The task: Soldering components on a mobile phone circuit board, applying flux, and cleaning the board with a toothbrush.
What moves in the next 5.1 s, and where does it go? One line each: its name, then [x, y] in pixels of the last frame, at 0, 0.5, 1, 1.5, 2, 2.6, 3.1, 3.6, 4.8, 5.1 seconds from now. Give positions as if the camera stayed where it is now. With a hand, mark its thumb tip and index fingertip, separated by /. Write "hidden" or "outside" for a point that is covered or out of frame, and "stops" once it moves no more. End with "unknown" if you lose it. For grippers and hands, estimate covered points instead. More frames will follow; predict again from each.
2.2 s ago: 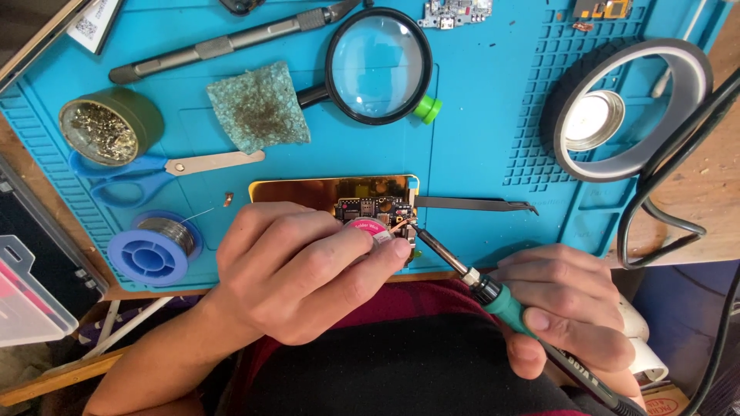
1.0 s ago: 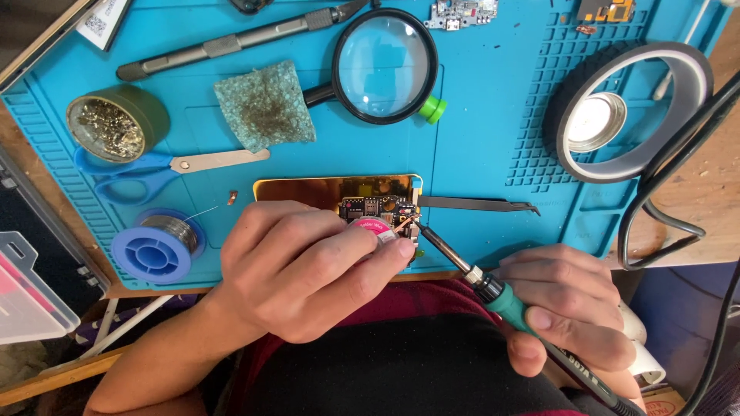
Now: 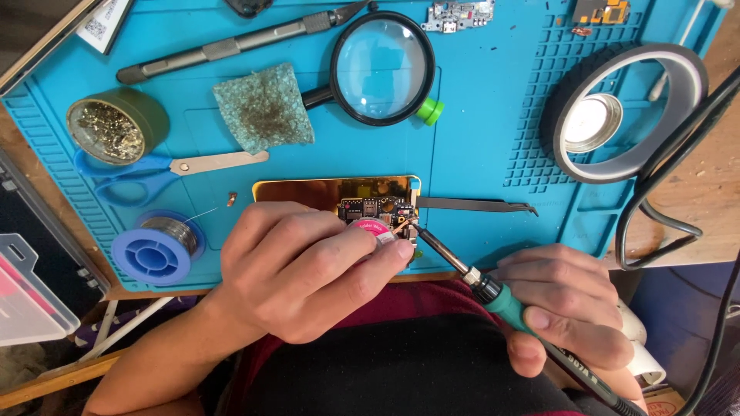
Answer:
pink solder wick spool: [369, 236] [370, 258] [323, 249] [276, 160] stops
soldering iron with green grip: [509, 309] [579, 323] [592, 315] [579, 335] outside outside outside [628, 403] outside outside
left hand: [393, 251]/[407, 242] [395, 276]/[406, 274] [368, 273]/[355, 266] [321, 182]/[326, 183] [417, 411]/[406, 371] outside outside/[596, 383] outside/[619, 374] outside outside
right hand: [534, 357]/[554, 322] [606, 362]/[616, 330] [612, 359]/[626, 327] [596, 365]/[624, 348] outside outside outside [562, 413]/[585, 389] outside outside

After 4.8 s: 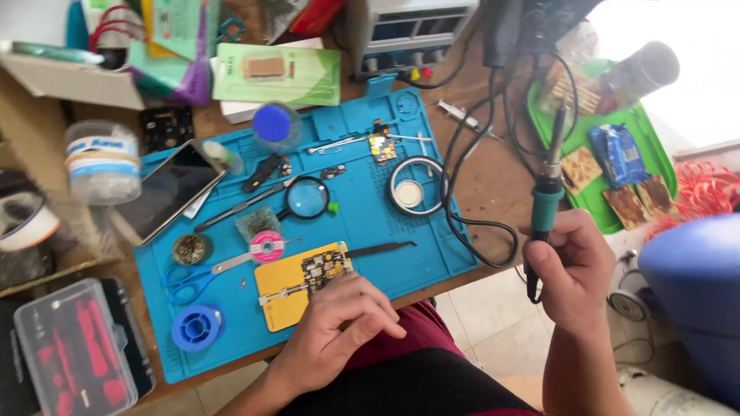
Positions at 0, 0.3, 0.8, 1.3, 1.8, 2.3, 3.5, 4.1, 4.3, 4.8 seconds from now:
soldering iron with green grip: [545, 208] [563, 225] [547, 226] [545, 230] [547, 238] stops
black curved tweezers: [380, 248] [380, 248] [380, 248] [380, 248] [380, 248] [380, 248] [377, 247] [429, 255] [396, 243] [373, 249]
left hand: [386, 314]/[405, 327] [423, 306]/[433, 311] [446, 319]/[454, 309] [444, 319]/[455, 305] [444, 320]/[457, 312] [445, 323]/[455, 316] [366, 389]/[344, 379] [377, 360]/[385, 349] [383, 364]/[381, 355] [393, 362]/[377, 352]
right hand: [536, 244]/[537, 234] [556, 246]/[576, 260] [542, 247]/[568, 261] [544, 247]/[577, 258] [548, 250]/[573, 256] [544, 243]/[572, 241] [374, 250]/[386, 238] [412, 252]/[432, 254] [389, 244]/[401, 251] [382, 251]/[384, 258]

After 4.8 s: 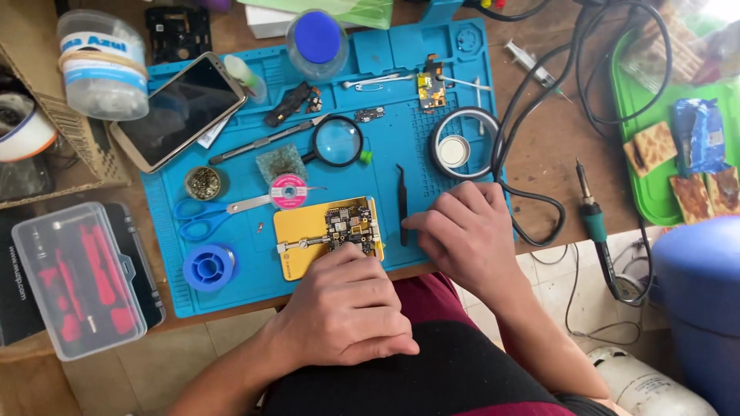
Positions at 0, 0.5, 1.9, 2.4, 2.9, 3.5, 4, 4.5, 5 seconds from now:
flux syringe with green needle: [533, 67] [533, 67] [514, 64] [495, 213] [463, 228] [454, 215] [452, 215] [460, 210] [474, 225]
left hand: [425, 345]/[404, 329] [438, 339]/[442, 330] [410, 361]/[416, 346] [124, 138]/[38, 44] outside outside outside unknown
right hand: [415, 218]/[416, 225] [516, 165]/[534, 144] [513, 62]/[532, 56] [483, 218]/[501, 219] [447, 237]/[452, 234] [442, 228]/[445, 225] [440, 226]/[442, 221] [464, 238]/[459, 217] [493, 226]/[511, 214]

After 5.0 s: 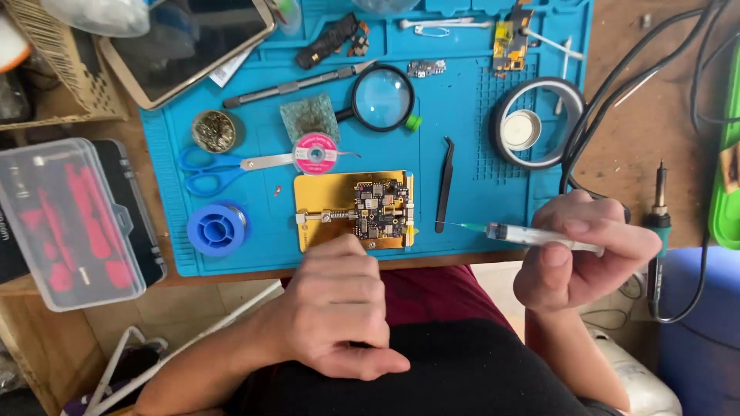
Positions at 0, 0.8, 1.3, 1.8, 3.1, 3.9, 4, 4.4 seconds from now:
flux syringe with green needle: [532, 236] [501, 218] [489, 224] [487, 228] [488, 220] stops
left hand: [410, 362]/[372, 343] [374, 276]/[351, 270] [371, 272]/[349, 267] [371, 269]/[349, 264] stops
right hand: [562, 247]/[583, 232] [514, 221]/[537, 217] [499, 224]/[527, 223] [496, 226]/[522, 225] [497, 216]/[525, 216] [490, 218]/[518, 218] stops

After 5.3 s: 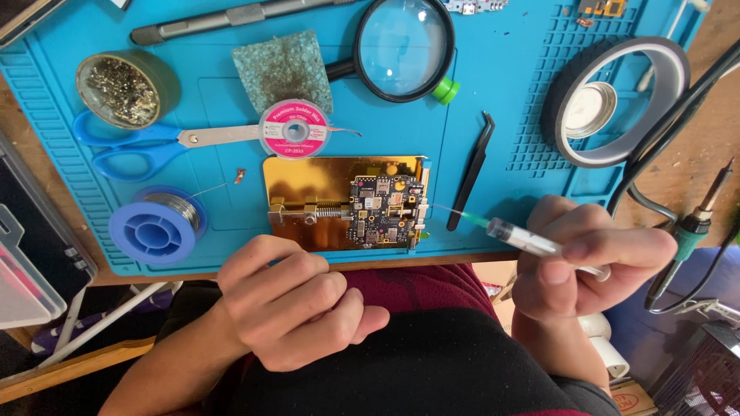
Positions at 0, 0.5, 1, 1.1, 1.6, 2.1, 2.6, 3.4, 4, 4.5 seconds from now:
flux syringe with green needle: [534, 243] [525, 209] [530, 192] [531, 195] [518, 201] [514, 196] stops
left hand: [387, 314]/[351, 301] [389, 354]/[326, 344] [377, 397]/[315, 366] [383, 396]/[330, 361] outside [247, 334]/[191, 338] outside outside/[343, 405] outside outside/[328, 375]
right hand: [555, 258]/[589, 255] [511, 240]/[548, 257] [522, 224]/[545, 247] [521, 228]/[547, 245] [517, 257]/[535, 260] [481, 272]/[488, 274] [484, 279]/[491, 279] [505, 414]/[510, 348] [491, 370]/[503, 337] [498, 362]/[513, 332]

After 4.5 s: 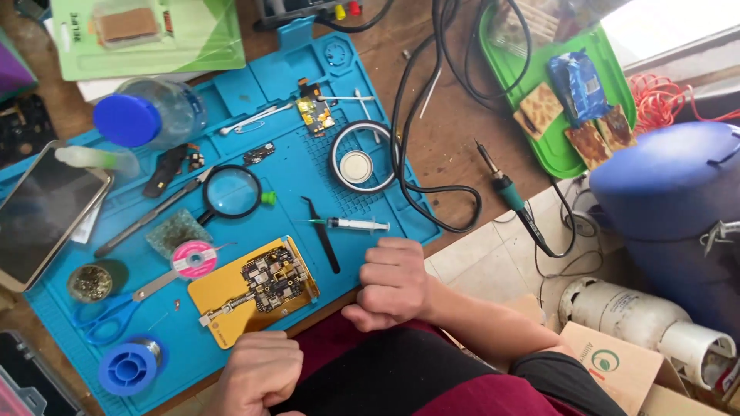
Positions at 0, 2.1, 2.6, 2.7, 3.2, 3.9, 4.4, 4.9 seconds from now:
pink and white toothbrush: hidden hidden hidden hidden outside [404, 270] [364, 238] [364, 228]
left hand: [304, 412]/[265, 398] outside outside outside unknown

